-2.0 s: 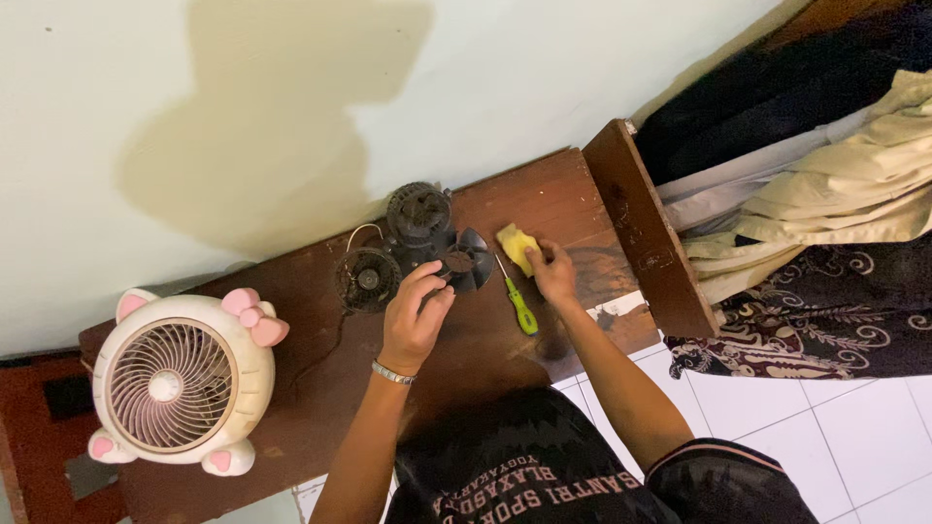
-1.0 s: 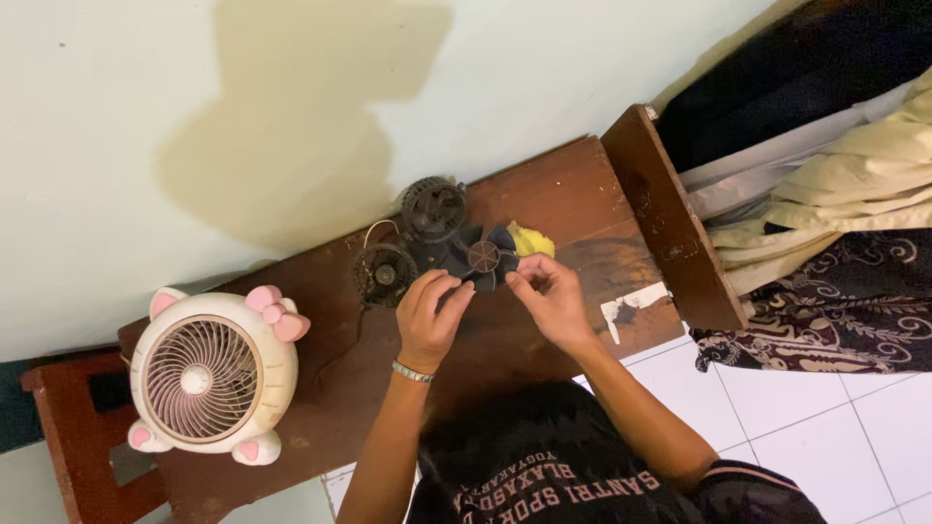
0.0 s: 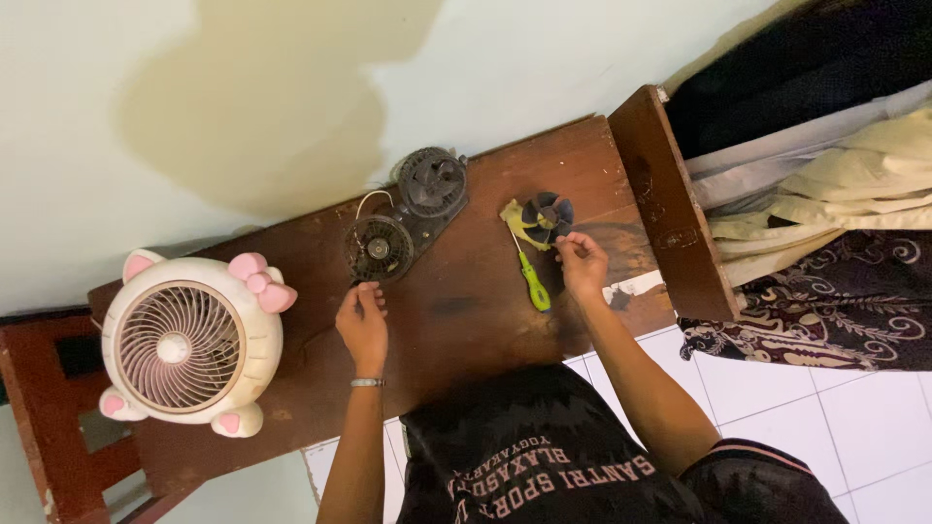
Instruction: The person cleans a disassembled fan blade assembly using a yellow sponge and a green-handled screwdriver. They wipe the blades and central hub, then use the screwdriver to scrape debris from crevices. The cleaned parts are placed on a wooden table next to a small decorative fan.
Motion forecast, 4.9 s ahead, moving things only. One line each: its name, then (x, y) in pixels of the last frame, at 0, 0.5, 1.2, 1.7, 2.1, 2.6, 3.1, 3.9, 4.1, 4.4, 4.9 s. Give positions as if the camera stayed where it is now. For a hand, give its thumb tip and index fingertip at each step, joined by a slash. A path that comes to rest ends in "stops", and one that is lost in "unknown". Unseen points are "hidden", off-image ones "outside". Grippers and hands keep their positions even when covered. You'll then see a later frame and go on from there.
black plastic fan blade: (548, 218) (572, 217) (568, 230) stops
dusty dark fan blade: (433, 180) (433, 180) (433, 180) (433, 180) (433, 180) (433, 180) (434, 155) (435, 158) (433, 159) (432, 158) (435, 168)
left hand: (364, 285)/(378, 285) (389, 285)/(402, 292) (412, 290)/(423, 297) (425, 284)/(428, 286) (416, 249)/(411, 245) (417, 196)/(400, 159) (424, 203)/(409, 148) (438, 207)/(409, 148) (438, 209)/(407, 149) (431, 211)/(409, 152) (431, 216)/(412, 155)
right hand: (560, 237)/(562, 239) (581, 239)/(584, 239) (585, 247)/(587, 248) (572, 255)/(591, 236) (509, 228)/(520, 202) (439, 186)/(454, 157) (420, 176)/(452, 158) (426, 160)/(441, 189) (424, 161)/(441, 190) (421, 174)/(444, 182) (443, 168)/(448, 190)

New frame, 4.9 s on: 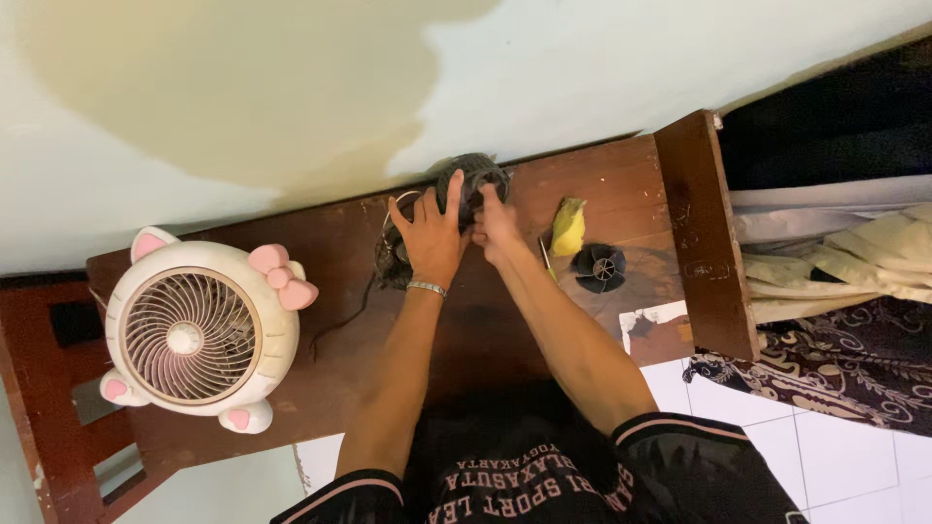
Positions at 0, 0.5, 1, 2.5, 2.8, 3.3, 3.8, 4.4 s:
dusty dark fan blade: (476, 185) (478, 186) (482, 192) (483, 186) (483, 185) (487, 188) (507, 227) (515, 261)
left hand: (464, 232)/(457, 172) (469, 236)/(460, 179) (470, 237)/(464, 182) (463, 213)/(483, 167) (461, 213)/(480, 163) (458, 219)/(483, 165) (469, 232)/(467, 166) (453, 294)/(438, 264)
right hand: (482, 182)/(484, 207) (470, 201)/(486, 217) (474, 195)/(480, 211) (496, 178)/(467, 213) (492, 182)/(472, 200) (497, 183)/(491, 207) (527, 217)/(517, 237) (525, 260)/(515, 268)

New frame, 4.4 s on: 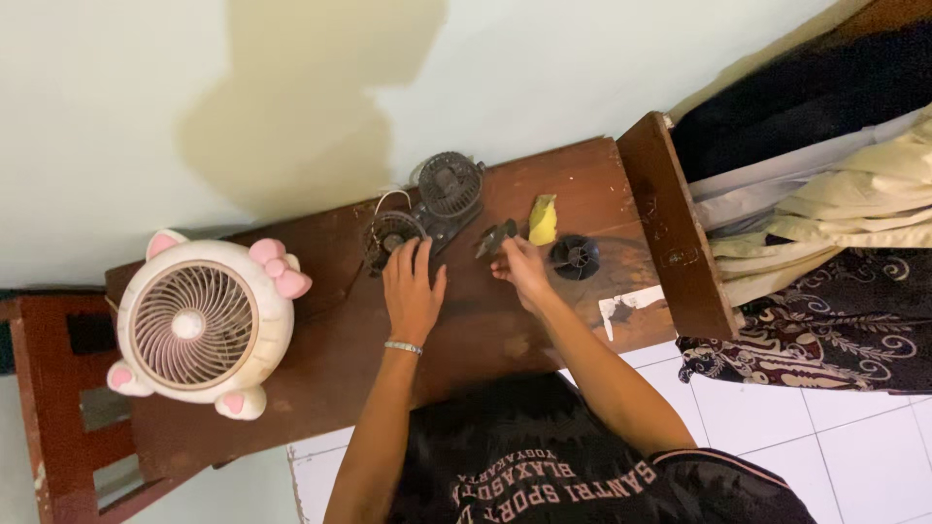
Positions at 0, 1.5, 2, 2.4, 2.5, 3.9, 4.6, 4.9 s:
dusty dark fan blade: (497, 240) (479, 271) stops
left hand: (442, 268)/(426, 240) (380, 257)/(370, 244) (388, 243)/(393, 234) stops
right hand: (505, 238)/(497, 247) (505, 281)/(507, 254) (503, 275)/(506, 253) (496, 271)/(499, 250) stops

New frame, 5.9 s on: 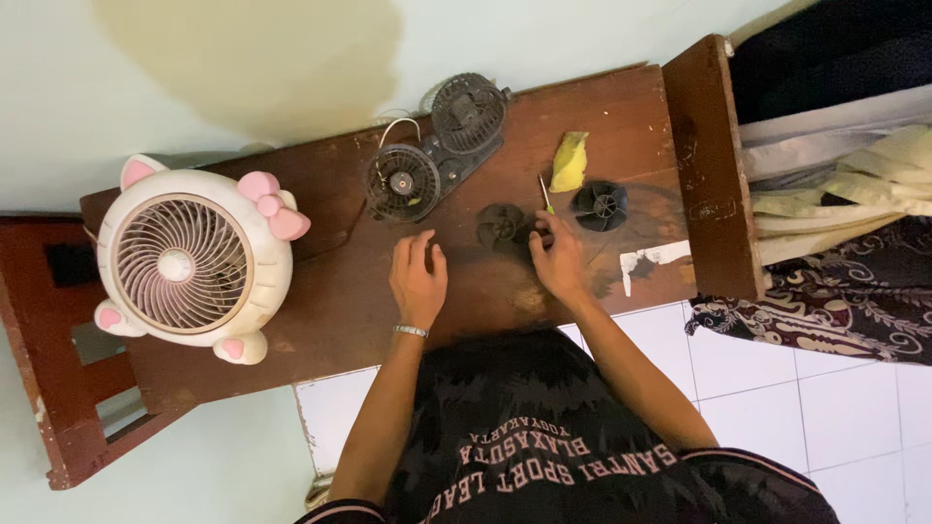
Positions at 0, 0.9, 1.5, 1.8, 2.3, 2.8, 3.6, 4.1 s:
dusty dark fan blade: (501, 229) (508, 217) (508, 218) (516, 211) (542, 177) (554, 161) (534, 142) (523, 135)
left hand: (435, 247)/(430, 232) (496, 238)/(471, 207) (500, 222)/(480, 217) (505, 212)/(486, 201) (532, 181)/(517, 156) (556, 176)/(537, 126) (525, 157)/(523, 149) (509, 149)/(510, 142)
right hand: (533, 233)/(539, 212) (577, 250)/(587, 229) (577, 246)/(589, 225) (571, 231)/(578, 215) (554, 200)/(575, 171) (564, 180)/(583, 160) (580, 164)/(585, 154) (565, 174)/(606, 151)

